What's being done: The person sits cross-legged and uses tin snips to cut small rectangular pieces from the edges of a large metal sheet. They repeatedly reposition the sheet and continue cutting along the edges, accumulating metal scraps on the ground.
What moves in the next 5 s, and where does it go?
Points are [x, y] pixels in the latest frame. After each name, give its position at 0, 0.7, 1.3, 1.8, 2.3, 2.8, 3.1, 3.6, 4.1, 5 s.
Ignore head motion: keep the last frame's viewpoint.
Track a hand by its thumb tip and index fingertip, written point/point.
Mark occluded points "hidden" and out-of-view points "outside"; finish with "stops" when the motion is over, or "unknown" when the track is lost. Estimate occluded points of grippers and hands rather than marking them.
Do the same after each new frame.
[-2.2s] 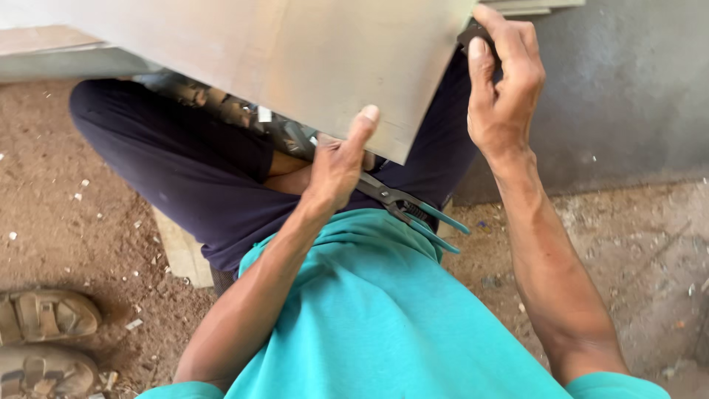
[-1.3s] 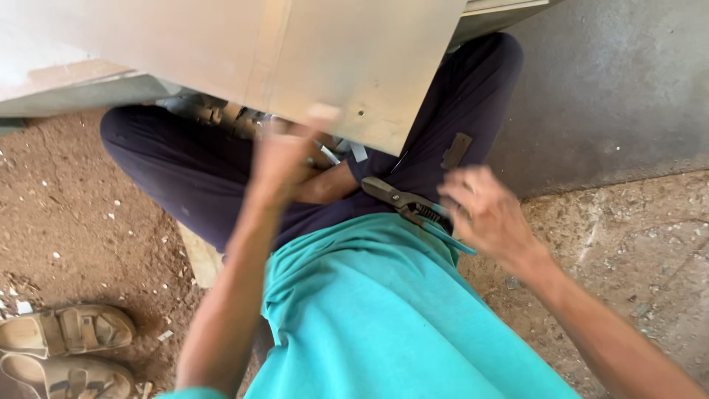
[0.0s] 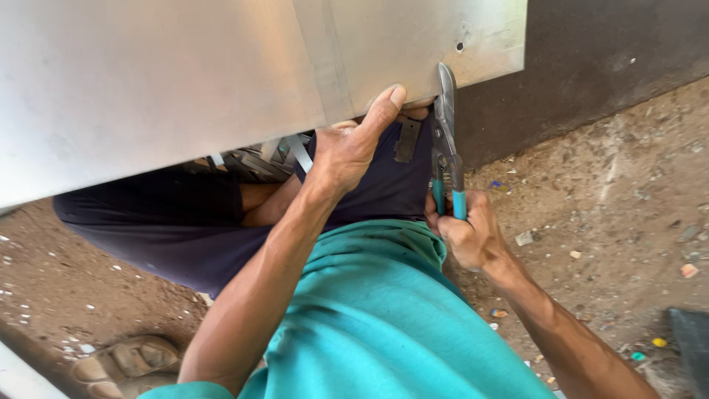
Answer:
tin snips with teal handles: [448, 150] [314, 222] [225, 223] [211, 221] [203, 215] [241, 207] [312, 191] [192, 218] [154, 239] [353, 157]
large metal sheet: [244, 72] [119, 136] [82, 172] [73, 168] [49, 161] [31, 181] [31, 181] outside outside [116, 102]
small rectangular metal strip: hidden hidden [108, 239] [116, 238] [124, 243] [75, 248] hidden hidden hidden hidden
left hand: [398, 98]/[405, 89] [69, 234]/[71, 219] [126, 254]/[139, 243] [128, 253]/[146, 250] [136, 256]/[150, 260] [92, 245]/[51, 254] [165, 219]/[142, 191] [53, 316]/[66, 291] [37, 348]/[39, 319] [277, 98]/[290, 89]
right hand: [444, 223]/[432, 219] [368, 256]/[351, 242] [290, 252]/[270, 233] [276, 251]/[267, 243] [259, 237]/[258, 230] [295, 233]/[296, 231] [346, 224]/[339, 220] [271, 235]/[249, 225] [221, 231]/[213, 229] [346, 233]/[327, 194]

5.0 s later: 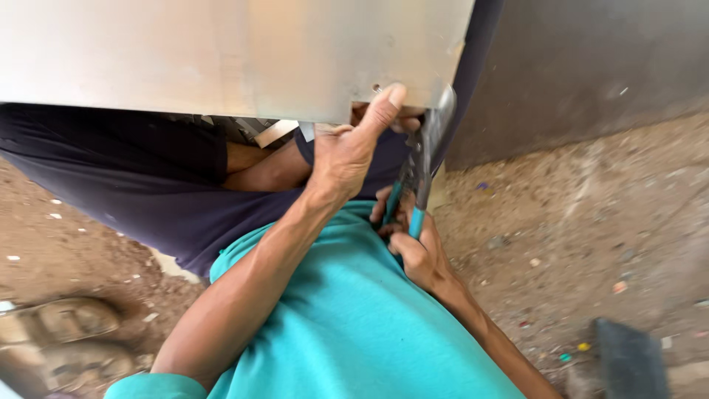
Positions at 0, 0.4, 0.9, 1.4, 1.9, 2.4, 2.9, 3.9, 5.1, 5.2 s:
tin snips with teal handles: [421, 166] [434, 151] [427, 139] [344, 196] [279, 143] [269, 134] [258, 177] [275, 150] [288, 179] [287, 180]
large metal sheet: [238, 55] [285, 37] [253, 49] [125, 148] [121, 134] [112, 152] [125, 160] [134, 168] [156, 157] [154, 159]
left hand: [395, 95]/[402, 88] [426, 88]/[429, 82] [405, 91]/[405, 86] [185, 186]/[161, 172] [161, 200]/[174, 173] [148, 208]/[167, 181] [153, 200]/[164, 176] [157, 198]/[163, 183] [171, 194]/[175, 186] [165, 195]/[168, 186]
right hand: [400, 240]/[382, 197] [415, 224]/[398, 188] [397, 210]/[385, 195] [395, 216]/[378, 197] [356, 165]/[334, 155] [353, 155]/[338, 150] [316, 239]/[302, 218] [349, 170]/[333, 163] [349, 217]/[328, 202] [345, 223]/[325, 210]

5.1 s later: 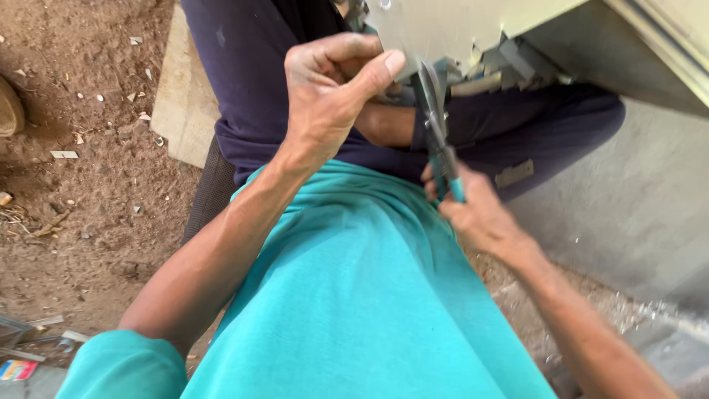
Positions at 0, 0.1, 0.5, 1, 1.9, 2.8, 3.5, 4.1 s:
tin snips with teal handles: [439, 133] [436, 134] [425, 126] [432, 192] [416, 197] stops
large metal sheet: [465, 24] [467, 25] outside outside outside outside hidden hidden
left hand: [397, 64]/[396, 58] [395, 60]/[393, 52] [385, 34]/outside [438, 49]/[417, 23] [412, 91]/[415, 81] outside outside unknown
right hand: [454, 204]/[436, 178] [444, 206]/[426, 181] [448, 198]/[439, 186] [452, 230]/[469, 214] [401, 139]/[419, 101] [536, 171]/[513, 179] outside outside

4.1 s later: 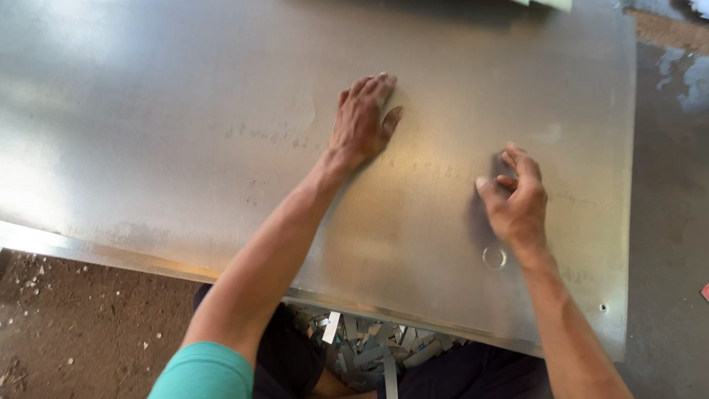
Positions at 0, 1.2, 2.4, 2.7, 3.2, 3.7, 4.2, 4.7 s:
large metal sheet with embossed ring: [332, 150] [413, 258] [434, 312] [441, 310] [447, 310] [454, 322] [447, 323] [418, 329]
left hand: [396, 102]/[389, 75] [462, 258]/[448, 210] [461, 349]/[516, 346] [467, 350]/[518, 343] [455, 360]/[515, 345] [463, 361]/[528, 347] [463, 357]/[520, 346] [430, 377]/[459, 355]
right hand: [491, 175]/[511, 146] outside outside [517, 395]/[522, 393] outside outside outside/[555, 392] outside

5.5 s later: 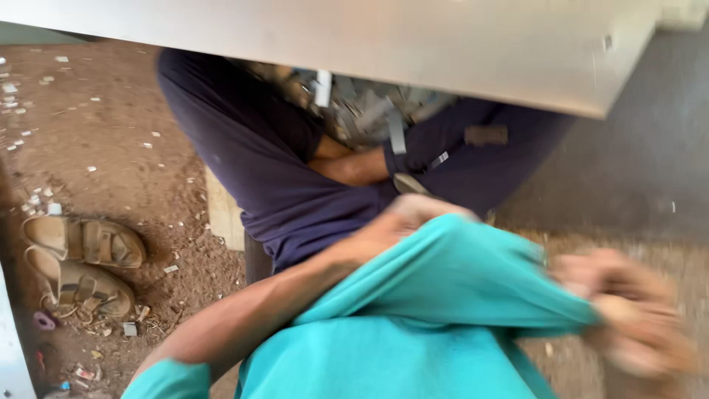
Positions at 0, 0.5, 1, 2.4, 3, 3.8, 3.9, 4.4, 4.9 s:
tin snips with teal handles: [419, 191] [419, 191] [419, 191] [460, 210] [460, 217] [438, 159] [442, 160] [486, 153] [478, 176]
large metal sheet with embossed ring: [388, 42] [388, 42] [388, 42] [388, 42] [397, 25] [273, 112] [275, 111] [328, 68] [399, 18]
left hand: [430, 246]/[455, 239] [436, 285]/[445, 268] [433, 276]/[439, 250] [303, 238]/[304, 225] [522, 65]/[520, 66] [330, 172]/[329, 144] [331, 175]/[328, 145] [353, 128]/[364, 127] [480, 88]/[487, 86]
right hand: [554, 301]/[540, 277] [447, 285]/[440, 265] [438, 268]/[430, 244] [496, 223]/[498, 210] [477, 262]/[484, 243] [466, 219]/[446, 197] [469, 214]/[448, 192] [488, 210]/[471, 191] [453, 221]/[445, 185]

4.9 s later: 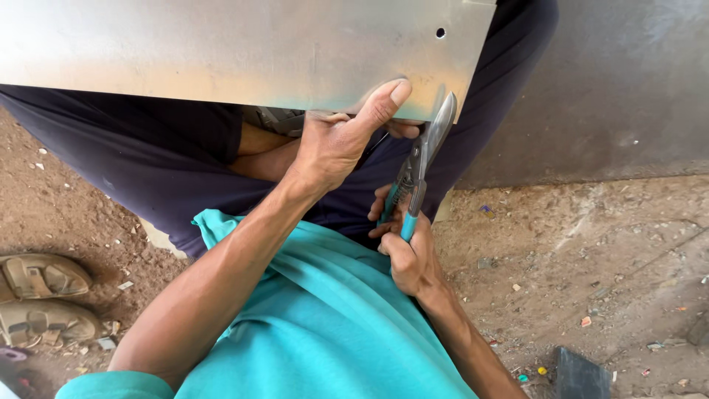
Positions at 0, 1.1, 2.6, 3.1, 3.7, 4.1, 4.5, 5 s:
tin snips with teal handles: [419, 166] [420, 141] [461, 179] [495, 193] [510, 150] [518, 142] [479, 219] [376, 168]
large metal sheet with embossed ring: [255, 50] [238, 33] [217, 8] outside [312, 3] [318, 0] [313, 73] [292, 61]
small rectangular metal strip: hidden [456, 84] [496, 62] [438, 141] stops
left hand: [398, 94]/[409, 83] [389, 113]/[392, 110] [465, 102]/[449, 86] [384, 108]/[394, 93] [536, 92]/[526, 74] [547, 77]/[546, 59] [309, 149]/[312, 138] [282, 184]/[265, 144]
right hand: [391, 235]/[381, 190] [388, 190]/[382, 180] [440, 230]/[434, 220] [456, 232]/[448, 220] [455, 210]/[444, 181] [457, 199]/[448, 182] [494, 264]/[477, 230] [424, 209]/[395, 182]

